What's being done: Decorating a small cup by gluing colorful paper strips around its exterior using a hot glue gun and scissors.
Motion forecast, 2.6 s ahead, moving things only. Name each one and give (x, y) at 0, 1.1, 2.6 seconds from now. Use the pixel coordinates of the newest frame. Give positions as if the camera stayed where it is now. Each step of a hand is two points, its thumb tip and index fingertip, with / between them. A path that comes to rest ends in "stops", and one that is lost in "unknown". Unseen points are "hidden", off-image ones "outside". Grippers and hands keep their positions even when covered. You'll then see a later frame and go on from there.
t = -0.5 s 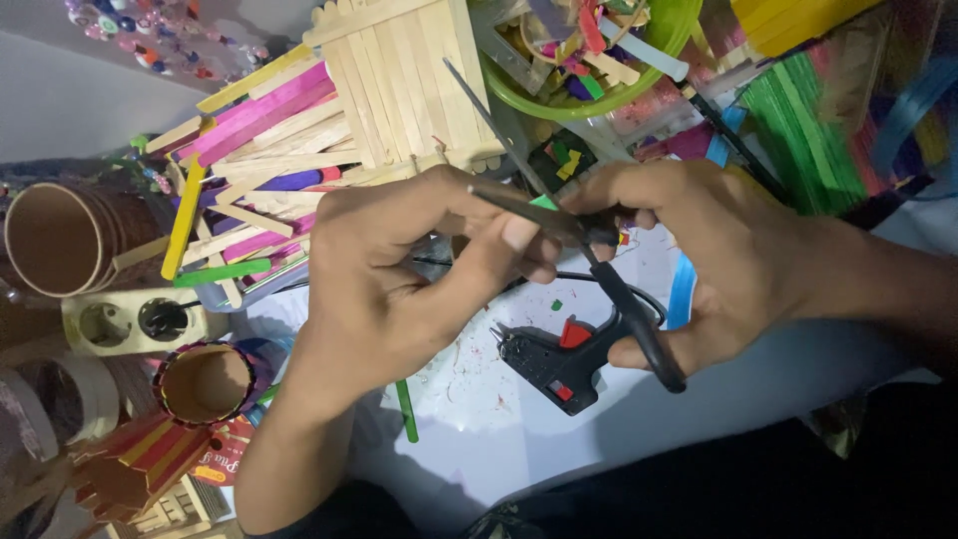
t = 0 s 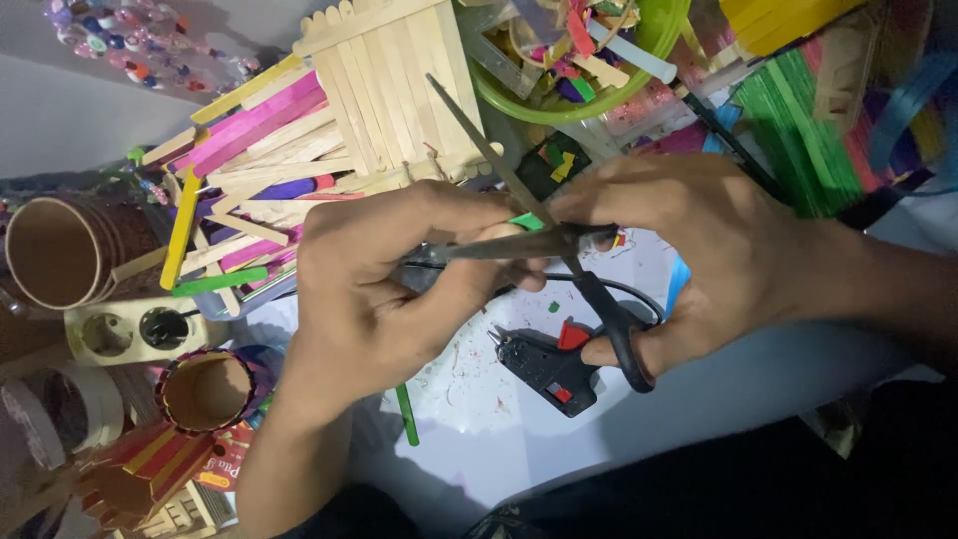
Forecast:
small green craft piece: (525, 222) (523, 207) (510, 211)
left hand: (508, 242)/(528, 230) (517, 223)/(520, 242) (506, 224)/(502, 250)
right hand: (596, 358)/(573, 203) (619, 363)/(571, 222) (590, 362)/(531, 233)

